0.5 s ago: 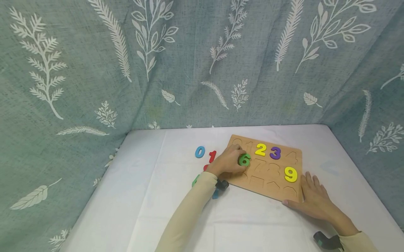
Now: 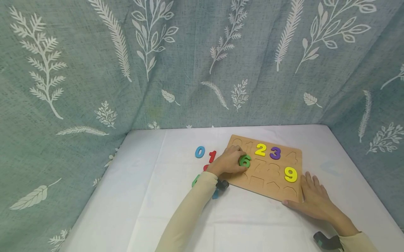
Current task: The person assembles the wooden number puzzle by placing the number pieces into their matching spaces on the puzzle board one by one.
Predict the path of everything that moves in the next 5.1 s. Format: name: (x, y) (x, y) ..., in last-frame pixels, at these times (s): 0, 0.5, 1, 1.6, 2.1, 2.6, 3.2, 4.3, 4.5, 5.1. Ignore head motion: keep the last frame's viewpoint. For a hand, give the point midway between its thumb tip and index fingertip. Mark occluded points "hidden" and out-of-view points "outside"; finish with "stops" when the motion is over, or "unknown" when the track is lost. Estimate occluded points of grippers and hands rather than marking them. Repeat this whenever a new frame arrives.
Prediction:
left hand: (238, 162) (239, 162) (237, 157) (221, 148) (203, 150) (194, 157) (197, 166) (200, 171) stops

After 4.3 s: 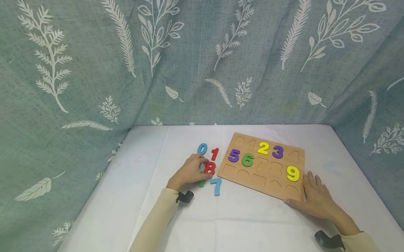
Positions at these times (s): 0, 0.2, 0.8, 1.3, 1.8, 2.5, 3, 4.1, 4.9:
red wooden number 8: (210, 168) (210, 168) (210, 166) (210, 164) (213, 161) (223, 156) (234, 153) (255, 153) (268, 158)
left hand: (203, 168) (203, 169) (203, 167) (204, 164) (207, 162) (216, 158) (227, 154) (248, 154) (260, 159)

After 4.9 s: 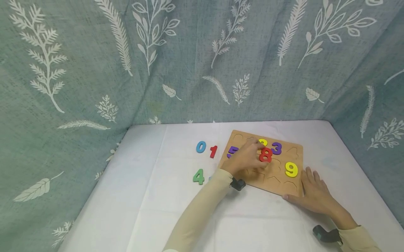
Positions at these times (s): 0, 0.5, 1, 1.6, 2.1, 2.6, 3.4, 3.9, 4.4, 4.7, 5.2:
red wooden number 8: (266, 155) (271, 158) (273, 162) (274, 164) stops
left hand: (258, 156) (263, 159) (265, 164) (266, 164) (267, 166) (267, 167) (252, 151) (219, 139) (201, 137) (194, 138) (192, 141)

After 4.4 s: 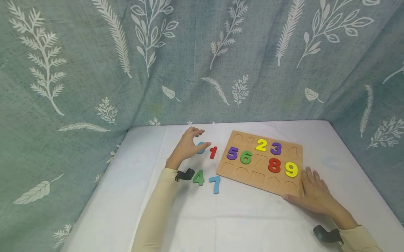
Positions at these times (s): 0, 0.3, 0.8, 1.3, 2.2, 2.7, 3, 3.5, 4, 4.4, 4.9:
blue wooden number 0: (201, 148) (201, 148) (201, 148) (201, 147) (200, 147) (201, 145) (204, 144) (210, 140) (218, 137) (223, 135) (229, 135)
left hand: (200, 138) (193, 139) (192, 142) (194, 146) (193, 148) (195, 146) (198, 145) (204, 141) (211, 137) (216, 136) (222, 136)

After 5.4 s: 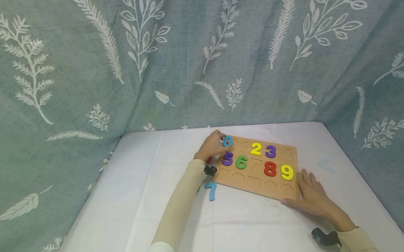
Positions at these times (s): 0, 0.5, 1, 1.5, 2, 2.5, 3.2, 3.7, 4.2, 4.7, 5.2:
left hand: (220, 142) (224, 144) (225, 145) (225, 144) (223, 140) (210, 134) (196, 147) (197, 154) (197, 156) (201, 158) (201, 159)

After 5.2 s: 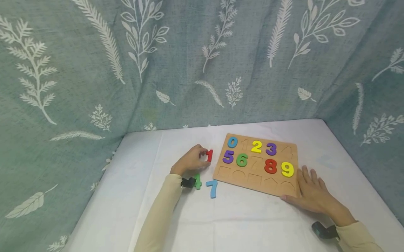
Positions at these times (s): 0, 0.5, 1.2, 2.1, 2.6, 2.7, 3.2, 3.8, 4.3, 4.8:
red wooden number 1: (210, 155) (209, 155) (210, 153) (218, 145) (226, 142) (227, 141) (233, 139) (239, 139) (242, 141) (245, 143)
left hand: (201, 157) (202, 157) (202, 155) (210, 147) (218, 144) (219, 144) (224, 141) (230, 141) (234, 143) (236, 144)

